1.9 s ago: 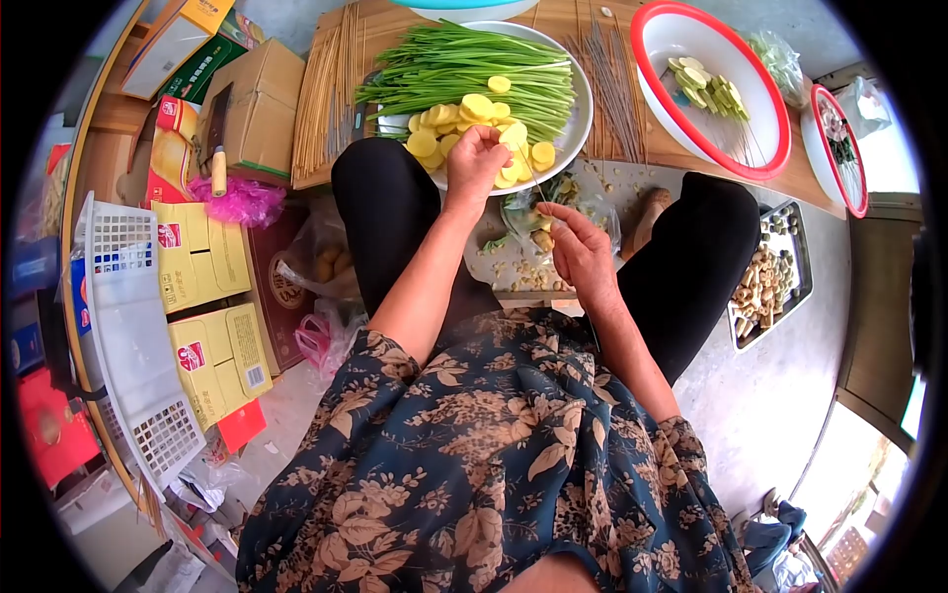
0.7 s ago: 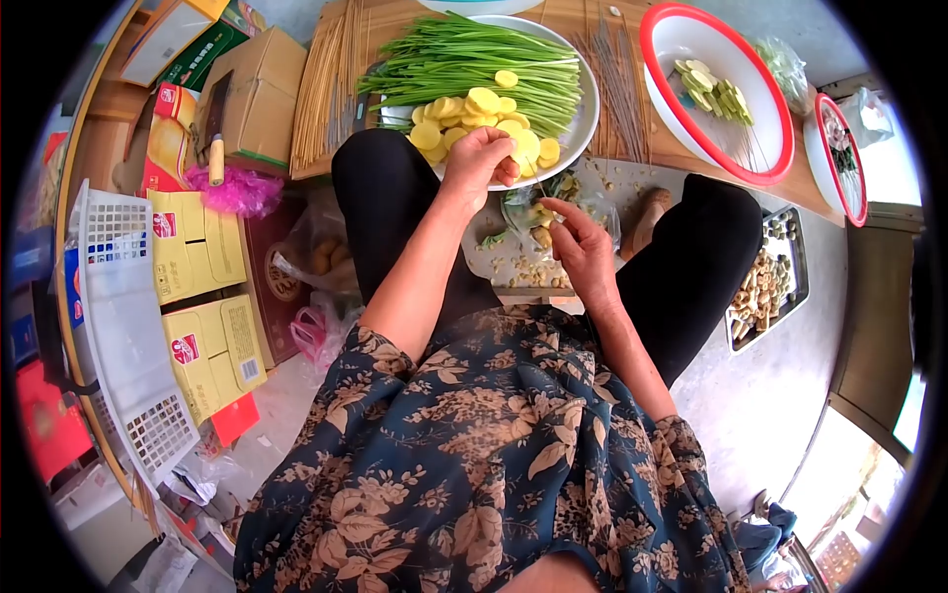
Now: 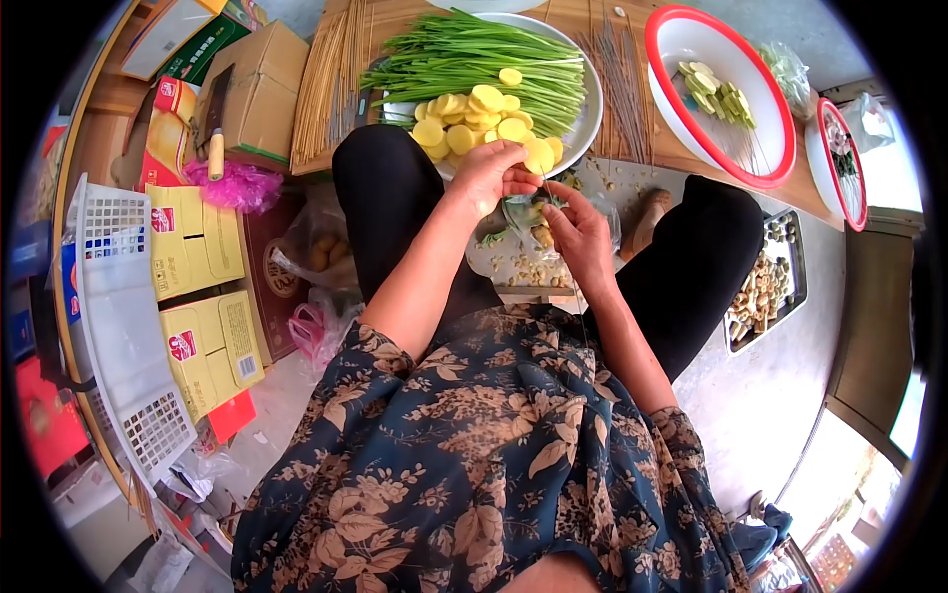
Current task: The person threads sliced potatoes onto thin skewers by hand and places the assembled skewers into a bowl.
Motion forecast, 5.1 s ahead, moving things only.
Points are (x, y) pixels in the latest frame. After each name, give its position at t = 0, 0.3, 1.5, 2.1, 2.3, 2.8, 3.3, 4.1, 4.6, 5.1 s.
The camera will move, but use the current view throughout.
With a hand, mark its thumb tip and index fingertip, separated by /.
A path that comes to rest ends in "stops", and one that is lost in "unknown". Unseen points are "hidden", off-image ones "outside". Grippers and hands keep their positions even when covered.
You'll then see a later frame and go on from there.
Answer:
thin metal skewer: (560, 225) (561, 231) (570, 238) (569, 239) (569, 240) (567, 229) (550, 195) (570, 188) (549, 185) (543, 185)
yellow potato slice: (536, 156) (536, 160) (534, 161) (534, 160) (535, 161) (540, 163) (528, 144) (568, 180) (551, 186) (546, 191)
yellow potato slice: hidden hidden hidden hidden hidden hidden hidden hidden (497, 94) (504, 119)
left hand: (525, 150)/(527, 153) (528, 154)/(528, 154) (520, 148)/(525, 154) (524, 149)/(532, 147) (525, 148)/(532, 148) (530, 152)/(539, 158) (513, 132)/(516, 142) (488, 109)/(489, 89) (491, 97)/(488, 90) (498, 118)/(499, 112)
right hand: (545, 211)/(547, 192) (547, 214)/(550, 186) (559, 221)/(543, 188) (560, 222)/(546, 187) (561, 221)/(547, 187) (558, 215)/(550, 190) (562, 216)/(552, 211) (580, 206)/(568, 206) (564, 212)/(553, 213) (559, 216)/(549, 216)

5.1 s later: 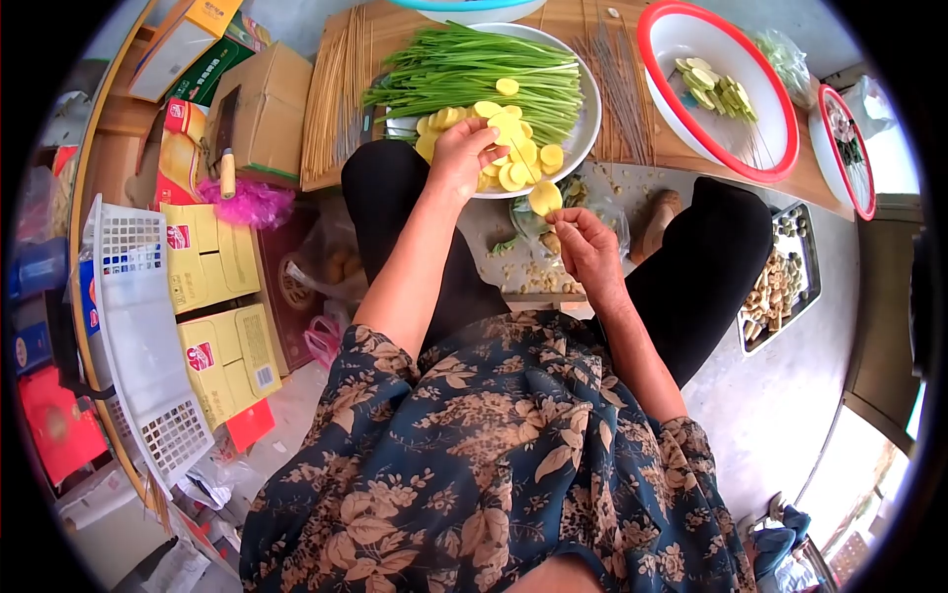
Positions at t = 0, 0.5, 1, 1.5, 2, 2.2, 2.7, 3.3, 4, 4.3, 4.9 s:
yellow potato slice: (502, 129) (507, 129) (513, 132) (515, 131) (516, 133) (519, 135) (511, 143) (500, 146) (503, 147) (506, 143) (535, 151)
left hand: (496, 129)/(497, 123) (501, 129)/(501, 123) (506, 133)/(509, 125) (505, 135)/(510, 124) (508, 138)/(515, 128) (508, 135)/(515, 129) (495, 134)/(506, 139) (488, 131)/(506, 126) (492, 131)/(512, 134) (495, 131)/(517, 126) (515, 143)/(528, 139)

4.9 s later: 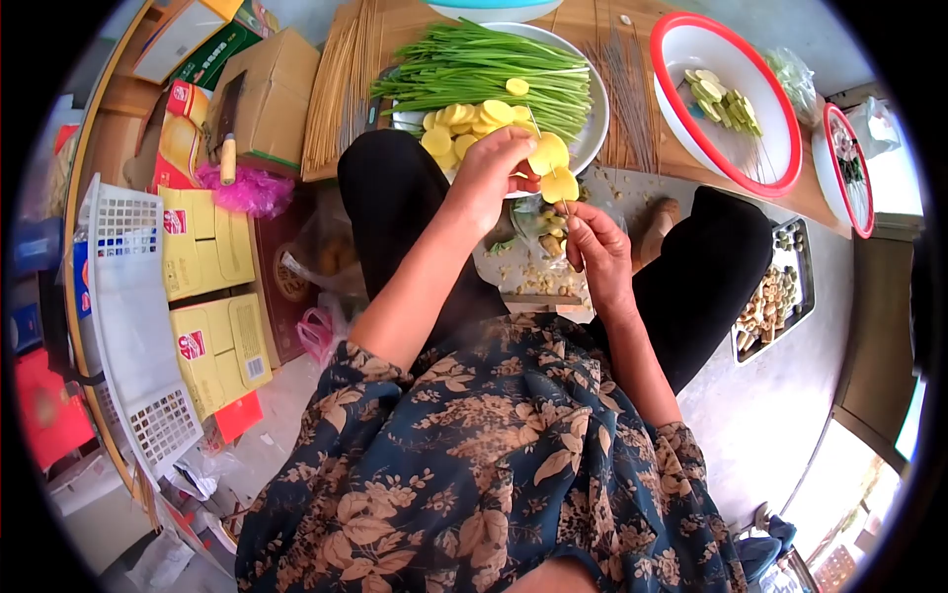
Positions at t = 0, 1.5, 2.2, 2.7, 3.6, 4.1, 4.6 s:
thin metal skewer: (564, 203) (574, 206) (568, 215) (586, 200) (566, 187) (554, 193) (555, 195)
yellow potato slice: (558, 185) (571, 190) (564, 197) (585, 187) (568, 193) (557, 199) (558, 200)
yellow potato slice: (547, 153) (562, 155) (554, 165) (578, 156) (558, 162) (545, 170) (545, 171)
yellow potato slice: (517, 87) (517, 87) (517, 87) (517, 87) (511, 95) (517, 120) (524, 127)
left hand: (528, 143)/(539, 141) (542, 150)/(551, 156) (549, 166)/(551, 168) (552, 140)/(551, 145) (502, 92)/(506, 86) (510, 119)/(508, 114) (519, 124)/(518, 117)
right hand: (570, 220)/(560, 207) (583, 223)/(568, 220) (574, 228)/(565, 234) (595, 220)/(581, 219) (579, 227)/(566, 226) (568, 229)/(556, 229) (567, 230)/(556, 228)

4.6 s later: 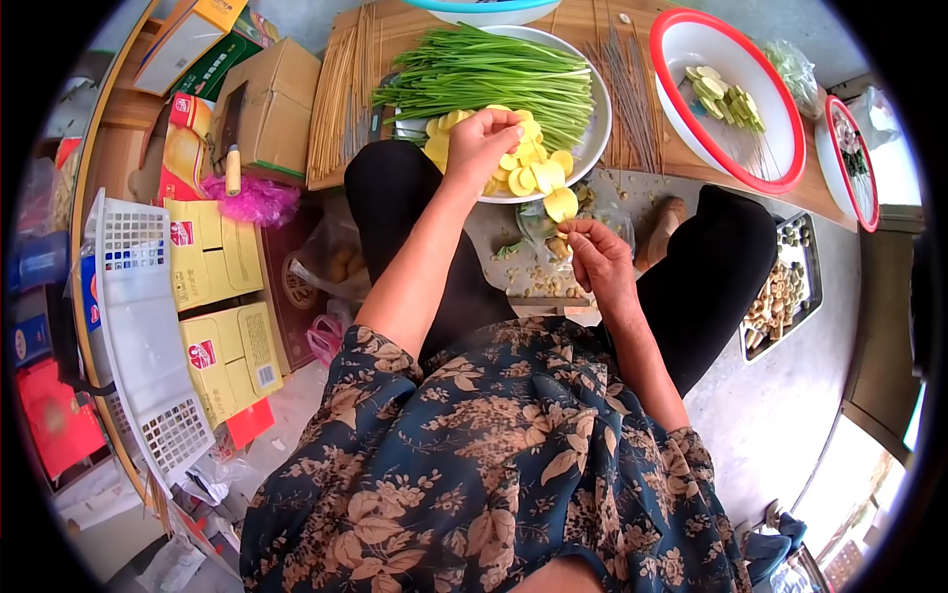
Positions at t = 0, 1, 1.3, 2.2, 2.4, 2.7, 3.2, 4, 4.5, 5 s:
thin metal skewer: (558, 200) (560, 206) (559, 207) (556, 210) (553, 211) (556, 210) (555, 212) (552, 198) (710, 104) (723, 111)
yellow potato slice: (561, 205) (560, 204) (559, 204) (556, 208) (553, 210) (555, 207) (554, 205) (532, 172) (695, 59) (707, 83)
yellow potato slice: (548, 176) (546, 174) (544, 175) (540, 180) (537, 181) (541, 179) (540, 176) (517, 146) (682, 28) (698, 68)
yellow potato slice: (526, 132) (528, 142) (525, 139) (521, 142) (520, 142) (524, 143) (527, 143) (503, 117) (671, 0) (691, 53)
left hand: (521, 129)/(520, 122) (518, 136)/(518, 131) (514, 133)/(512, 127) (507, 129)/(512, 127) (510, 133)/(517, 128) (512, 133)/(520, 130) (516, 137)/(522, 132) (483, 112)/(488, 107) (484, 107)/(498, 107) (493, 120)/(504, 119)
right hand: (572, 234)/(561, 233) (573, 237)/(564, 227) (572, 237)/(563, 226) (572, 241)/(564, 230) (569, 244)/(560, 233) (568, 240)/(559, 230) (567, 238)/(556, 228) (576, 242)/(573, 227) (720, 147)/(706, 140) (716, 106)/(710, 106)

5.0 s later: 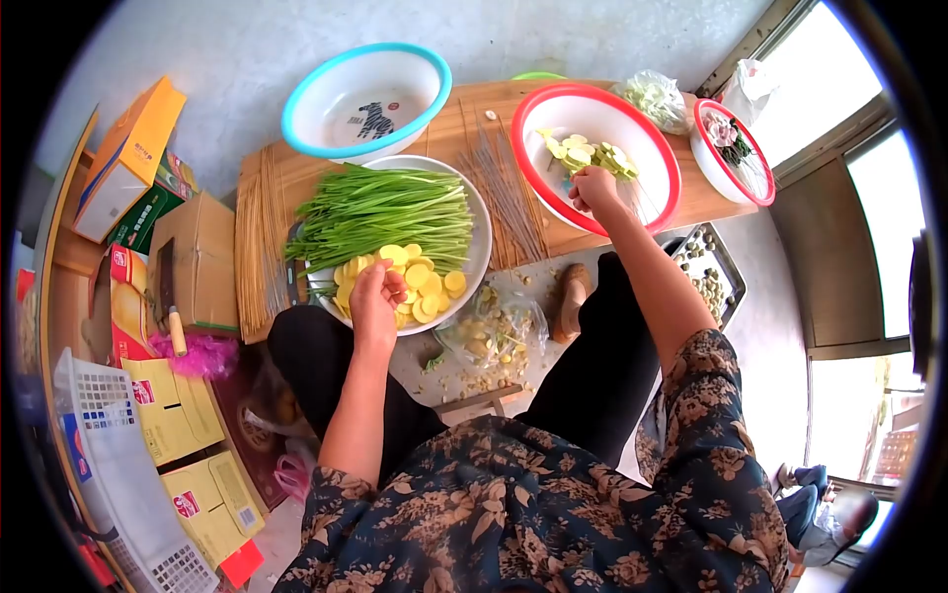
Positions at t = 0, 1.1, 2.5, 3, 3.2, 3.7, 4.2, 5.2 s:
thin metal skewer: hidden hidden (508, 240) (483, 311) (508, 269) (499, 283) (490, 291) (447, 325)
left hand: (379, 268)/(388, 263) (432, 306)/(442, 304) (442, 298)/(449, 295) (473, 298)/(479, 293) (494, 332)/(498, 331) (431, 308)/(430, 294) (410, 307)/(412, 299) (385, 280)/(381, 277)
right hand: (576, 178)/(571, 180) (537, 244)/(540, 243) (517, 253)/(519, 265) (489, 323)/(488, 324) (496, 301)/(490, 302) (500, 300)/(486, 301) (496, 302)/(482, 307) (459, 332)/(448, 330)

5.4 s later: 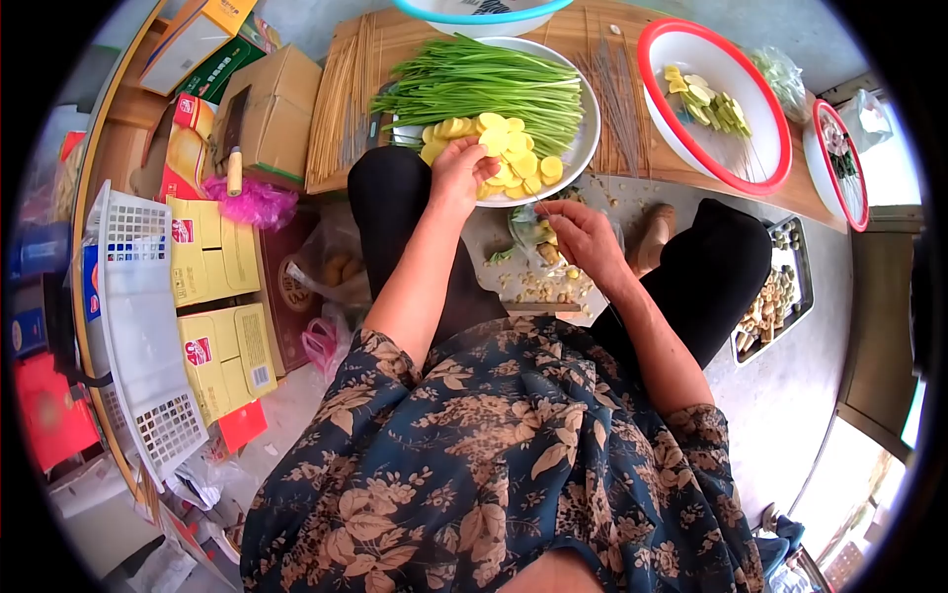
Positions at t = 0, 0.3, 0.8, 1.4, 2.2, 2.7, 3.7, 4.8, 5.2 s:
yellow potato slice: (493, 142) (502, 141) (507, 142) (509, 144) (521, 150) (519, 159) (515, 160) stops
left hand: (484, 144)/(481, 141) (493, 150)/(487, 148) (501, 152)/(494, 148) (504, 152)/(499, 146) (520, 158)/(514, 152) (508, 152)/(508, 155) (501, 155)/(499, 157) (496, 149)/(504, 152) (495, 149)/(507, 152)

